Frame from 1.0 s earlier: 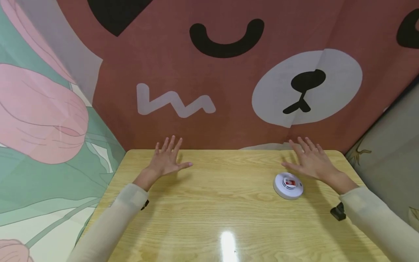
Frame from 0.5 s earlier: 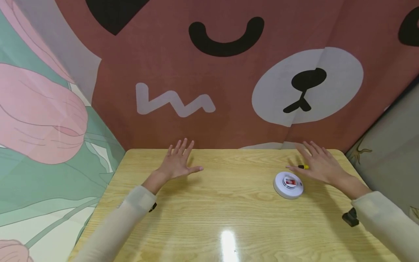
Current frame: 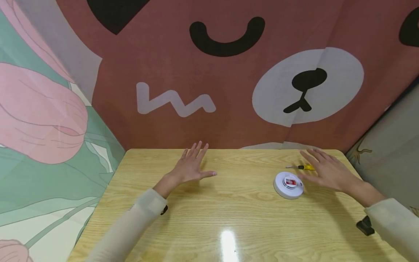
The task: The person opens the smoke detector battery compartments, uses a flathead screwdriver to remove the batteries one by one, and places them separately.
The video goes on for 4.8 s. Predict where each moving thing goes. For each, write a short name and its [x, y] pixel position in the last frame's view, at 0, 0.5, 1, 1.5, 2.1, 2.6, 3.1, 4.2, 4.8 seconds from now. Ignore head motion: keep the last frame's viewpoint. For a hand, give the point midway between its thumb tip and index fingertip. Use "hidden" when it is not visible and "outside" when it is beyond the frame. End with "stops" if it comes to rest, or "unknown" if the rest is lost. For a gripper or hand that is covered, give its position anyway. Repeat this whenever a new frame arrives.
left hand: [213, 158] [225, 160] [239, 168] [252, 174] [264, 178] [273, 180] [281, 181] [287, 184] [282, 182]
right hand: [303, 165] [307, 173] [306, 178] [302, 184] [297, 186] [294, 186] [292, 187] [292, 186] [286, 184]

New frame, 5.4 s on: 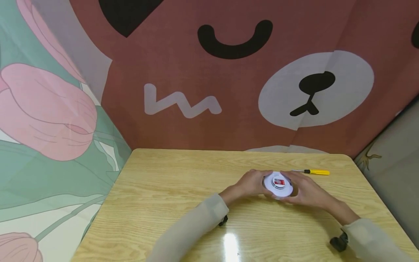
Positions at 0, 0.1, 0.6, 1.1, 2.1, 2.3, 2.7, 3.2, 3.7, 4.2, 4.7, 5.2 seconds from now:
round white smoke detector: [278, 185] [276, 184] [265, 184] [255, 182] [240, 179] [239, 179] [239, 178] [240, 175] [240, 173] [240, 171] [238, 174] [237, 176]
left hand: [277, 184] [275, 183] [264, 183] [254, 182] [240, 180] [240, 181] [241, 181] [240, 176] [238, 171] [237, 165] [235, 166] [235, 169]
right hand: [282, 187] [280, 186] [269, 185] [259, 183] [243, 180] [242, 180] [242, 178] [244, 174] [245, 169] [246, 165] [246, 167] [245, 171]

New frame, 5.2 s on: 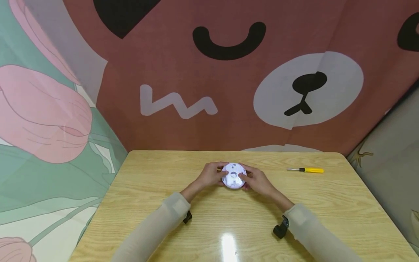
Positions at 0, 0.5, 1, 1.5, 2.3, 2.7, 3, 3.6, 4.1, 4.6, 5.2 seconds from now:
right hand: [241, 170] [240, 171] [239, 173] [239, 173] [240, 172] [240, 171] [239, 172] [239, 170] [239, 169] [237, 168] [233, 175]

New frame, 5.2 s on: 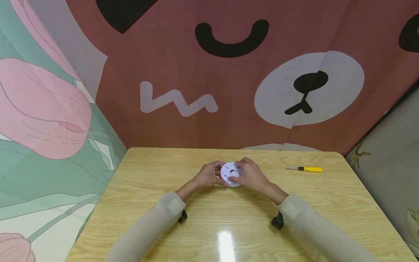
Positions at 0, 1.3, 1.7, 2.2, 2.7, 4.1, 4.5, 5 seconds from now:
white plastic cover plate: [232, 172] [235, 168] [241, 166] [251, 167] [263, 170] [299, 181] [305, 184] [312, 186]
right hand: [232, 174] [236, 170] [242, 168] [252, 168] [264, 172] [299, 182] [307, 185] [312, 189]

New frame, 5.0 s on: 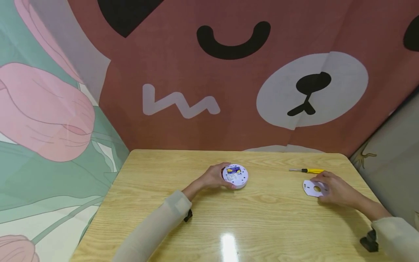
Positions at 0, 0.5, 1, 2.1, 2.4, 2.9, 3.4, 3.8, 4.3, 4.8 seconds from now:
right hand: [316, 191] [321, 193] [321, 185] [308, 172] [307, 172] [306, 172] [305, 170] [305, 170] [306, 170] [305, 166]

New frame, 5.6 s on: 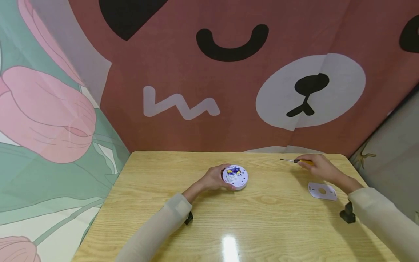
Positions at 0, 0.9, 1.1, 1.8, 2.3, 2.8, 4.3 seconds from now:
yellow-handled screwdriver: [300, 162] [285, 164] [281, 163] [271, 162] [263, 164] [257, 165] [251, 166]
right hand: [299, 162] [282, 165] [279, 165] [269, 165] [263, 166] [260, 168] [257, 164]

